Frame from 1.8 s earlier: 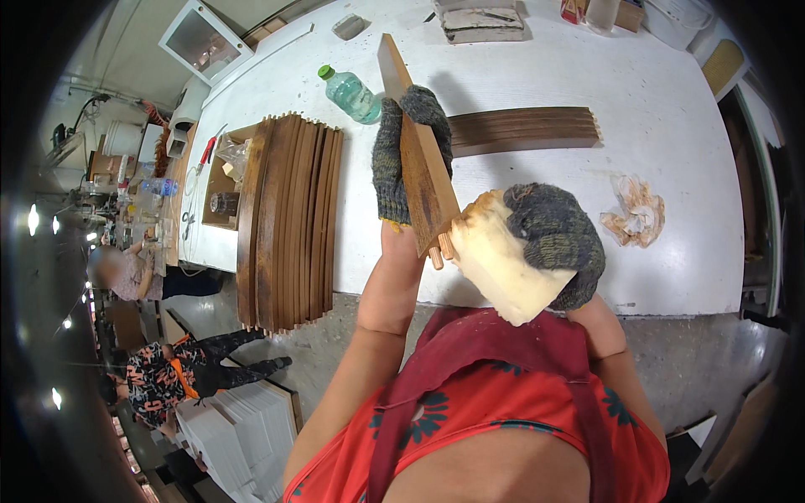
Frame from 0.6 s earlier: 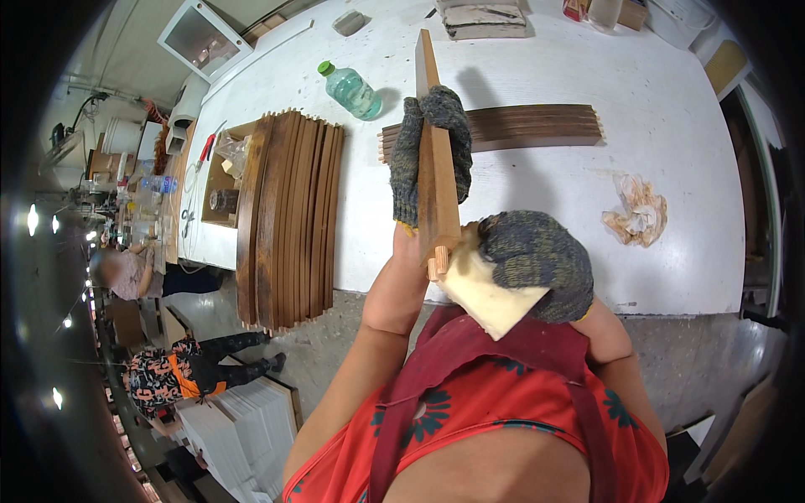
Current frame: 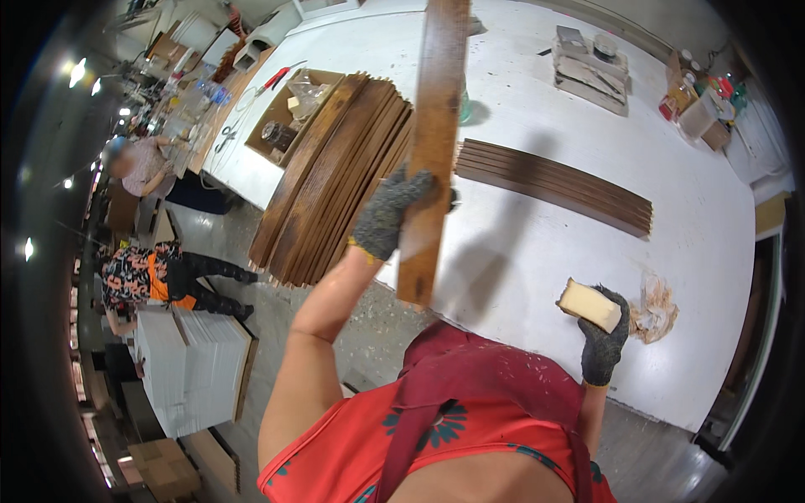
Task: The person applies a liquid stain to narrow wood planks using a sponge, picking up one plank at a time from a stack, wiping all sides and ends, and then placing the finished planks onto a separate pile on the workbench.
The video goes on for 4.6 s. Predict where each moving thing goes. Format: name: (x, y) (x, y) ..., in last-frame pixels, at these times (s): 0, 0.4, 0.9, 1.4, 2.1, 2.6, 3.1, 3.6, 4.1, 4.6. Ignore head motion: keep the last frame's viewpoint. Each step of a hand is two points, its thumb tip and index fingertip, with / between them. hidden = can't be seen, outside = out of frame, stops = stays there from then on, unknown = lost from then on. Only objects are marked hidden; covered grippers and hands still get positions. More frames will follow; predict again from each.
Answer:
yellow stained sponge: (589, 306) (570, 299) (568, 297) (569, 296) (571, 297) (573, 299) (580, 307) (579, 304) (604, 303) (604, 262)
brown wood plank with dowels: (434, 145) (324, 169) (321, 172) (317, 160) (316, 166) stops
left hand: (429, 178)/(439, 170) (313, 195)/(309, 165) (314, 194)/(309, 163) (319, 205)/(301, 163) (319, 212)/(297, 163) (382, 198)/(365, 155) (539, 232)/(561, 195) (547, 207)/(560, 197) (538, 210)/(539, 195) (531, 237)/(546, 179)
right hand: (579, 318)/(603, 291) (565, 313)/(587, 284) (563, 311)/(584, 282) (562, 310)/(584, 281) (567, 309)/(586, 284) (576, 310)/(586, 291) (588, 319)/(584, 295) (587, 317)/(583, 292) (598, 314)/(604, 292) (596, 277)/(635, 195)

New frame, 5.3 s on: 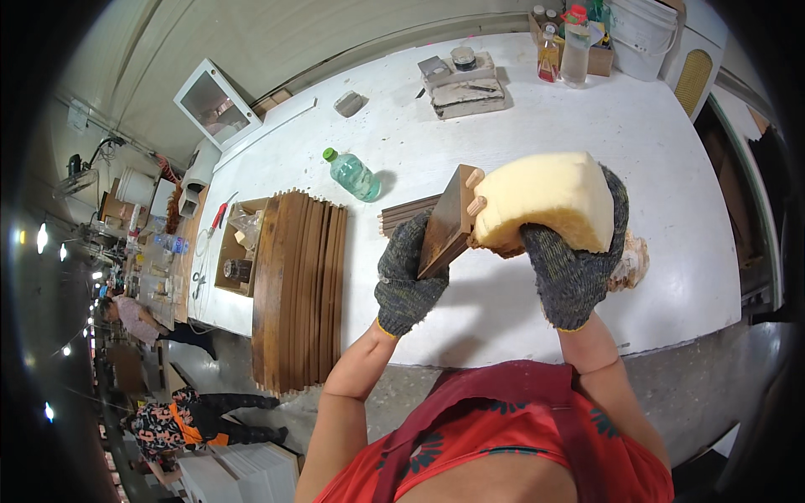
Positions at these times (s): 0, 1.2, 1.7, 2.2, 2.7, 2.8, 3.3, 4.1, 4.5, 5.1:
yellow stained sponge: (543, 201) (513, 282) (566, 205) (530, 193) (552, 209) (551, 172) (513, 264) (535, 193) (455, 107) (456, 235)
brown wood plank with dowels: (445, 224) (436, 226) (421, 216) (450, 221) (449, 215) (451, 218) (447, 213) (402, 221) (416, 213) (390, 221)
left hand: (441, 263)/(425, 219) (444, 273)/(416, 219) (440, 259)/(414, 228) (441, 262)/(432, 213) (442, 253)/(429, 213) (443, 248)/(435, 225) (451, 269)/(422, 202) (389, 220)/(382, 203) (409, 227)/(389, 204) (370, 232)/(353, 211)
right hand: (513, 231)/(577, 166) (509, 317)/(542, 213) (560, 235)/(588, 181) (520, 224)/(527, 193) (528, 248)/(543, 211) (538, 213)/(540, 189) (512, 293)/(546, 202) (538, 212)/(547, 171) (435, 152)/(508, 71) (446, 257)/(468, 210)

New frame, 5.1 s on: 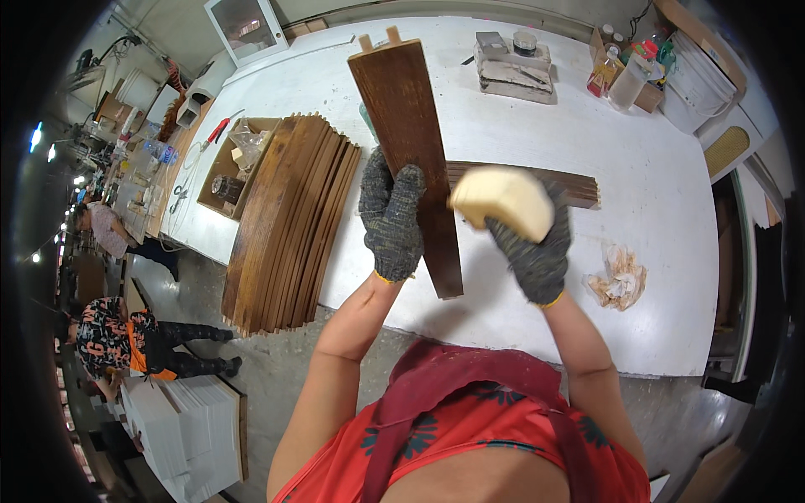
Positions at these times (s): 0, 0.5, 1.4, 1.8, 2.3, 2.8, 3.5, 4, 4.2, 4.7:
yellow stained sponge: (502, 201) (472, 150) (465, 278) (523, 241) (524, 36) (459, 244) (532, 262) (519, 255) (536, 276) (514, 279)
brown wood plank with dowels: (419, 170) (412, 170) (372, 159) (360, 156) (453, 179) (406, 169) (385, 166) (416, 172) (422, 179) (420, 182)
left hand: (409, 172)/(392, 146) (404, 170)/(393, 144) (388, 196)/(380, 179) (353, 169)/(374, 159) (441, 213)/(461, 222) (392, 173)/(414, 169) (339, 133)/(369, 126) (430, 170)/(432, 149) (429, 165)/(428, 150) (432, 172)/(432, 158)
right hand: (484, 221)/(523, 180) (462, 176)/(474, 126) (464, 288)/(460, 271) (516, 251)/(541, 219) (525, 61)/(544, 22) (452, 267)/(463, 220) (537, 272)/(533, 242) (533, 266)/(520, 241) (516, 288)/(532, 260) (517, 299)/(514, 281)

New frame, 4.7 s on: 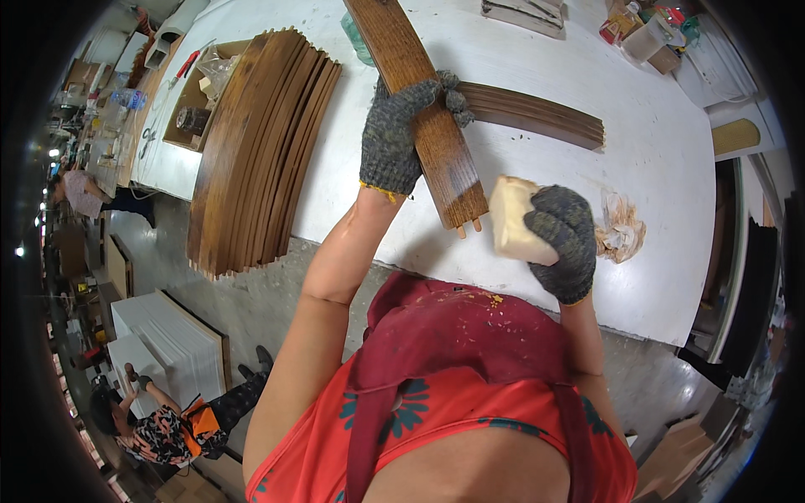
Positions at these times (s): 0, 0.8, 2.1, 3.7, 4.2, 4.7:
yellow stained sponge: (521, 220) (519, 229) (470, 277) (548, 244) (539, 237) (543, 213)
brown wood plank with dowels: (418, 98) (420, 98) (419, 97) (439, 101) (451, 103) (456, 113)
left hand: (434, 87)/(433, 71) (423, 79)/(434, 68) (397, 52)/(428, 31) (451, 80)/(464, 61) (461, 83)/(472, 64) (460, 83)/(481, 72)
right hand: (521, 242)/(522, 223) (522, 251)/(517, 235) (484, 265)/(477, 241) (537, 258)/(545, 200) (530, 258)/(537, 210) (529, 231)/(547, 187)

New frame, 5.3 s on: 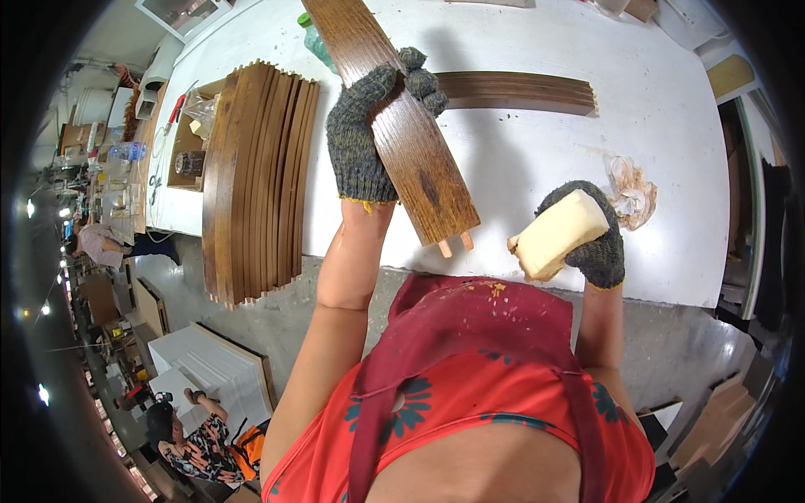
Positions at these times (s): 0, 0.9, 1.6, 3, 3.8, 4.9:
yellow stained sponge: (558, 234) (562, 217) (543, 213) (545, 214) (544, 197) (567, 184)
brown wood plank with dowels: (399, 116) (347, 131) (343, 191) (205, 178) stops
brown wood plank with dowels: (491, 102) (491, 102) (491, 102) (491, 102) (491, 102) (492, 142)
left hand: (387, 77)/(412, 61) (364, 196)/(351, 168) (365, 230)/(330, 201) (218, 199)/(194, 179) (461, 136)/(469, 97) (451, 160)/(453, 141)
right hand: (560, 251)/(559, 206) (575, 230)/(569, 194) (553, 222)/(546, 189) (551, 222)/(547, 192) (560, 205)/(537, 187) (578, 195)/(565, 167)

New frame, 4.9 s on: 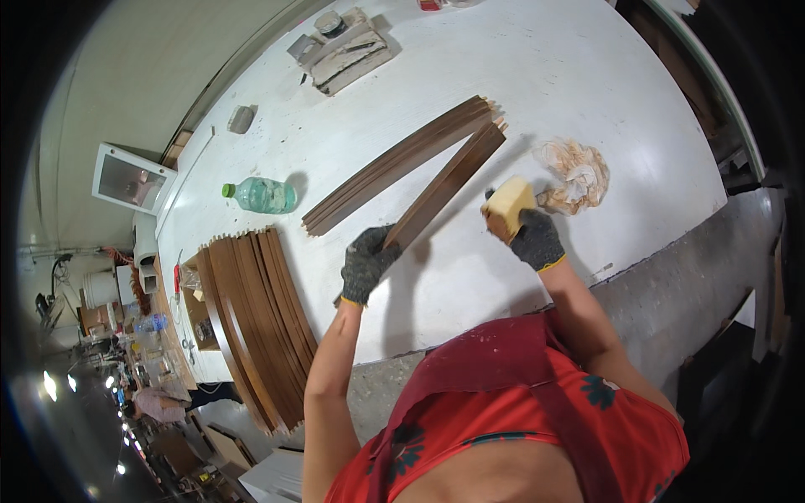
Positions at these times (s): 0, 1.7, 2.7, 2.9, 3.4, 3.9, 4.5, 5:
yellow stained sponge: (508, 207) (324, 141) (386, 119) (376, 131) (398, 104) (374, 172) (431, 175) (444, 168)
brown wood plank with dowels: (428, 207) (333, 227) (344, 232) (350, 228) (345, 227) (346, 223) (293, 242) (335, 219)
left hand: (399, 247)/(393, 229) (357, 271)/(335, 242) (359, 284)/(336, 261) (369, 279)/(335, 238) (359, 271)/(348, 247) (361, 271)/(340, 246) (338, 277)/(307, 247) (339, 280)/(327, 257)
right hand: (520, 213)/(500, 190) (349, 180)/(309, 160) (405, 138)/(411, 82) (392, 163)/(364, 133) (412, 135)/(399, 108) (391, 204)/(360, 180) (450, 194)/(449, 134) (458, 184)/(459, 134)

